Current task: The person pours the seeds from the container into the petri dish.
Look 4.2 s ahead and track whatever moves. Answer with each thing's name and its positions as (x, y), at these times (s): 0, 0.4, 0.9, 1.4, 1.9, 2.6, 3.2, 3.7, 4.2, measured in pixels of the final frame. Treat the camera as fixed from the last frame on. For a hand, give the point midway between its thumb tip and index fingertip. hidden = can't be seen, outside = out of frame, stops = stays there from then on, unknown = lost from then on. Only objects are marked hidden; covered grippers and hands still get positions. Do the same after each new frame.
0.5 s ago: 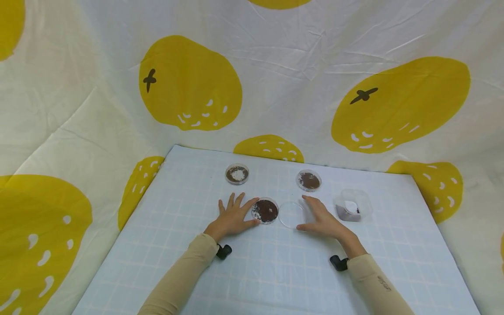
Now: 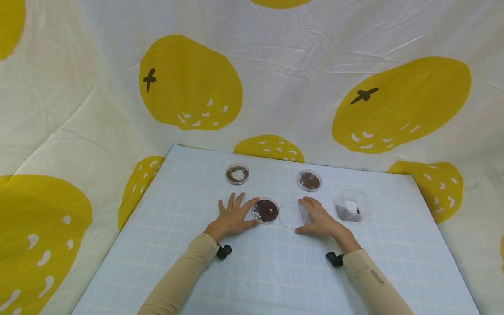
clear petri dish lid: (293, 215) (293, 215) (294, 213) (294, 208) (286, 207) (274, 207) (266, 207) (264, 209) (263, 210)
right hand: (298, 217) (297, 217) (297, 212) (292, 208) (282, 206) (269, 206) (264, 207) (260, 207) (259, 209)

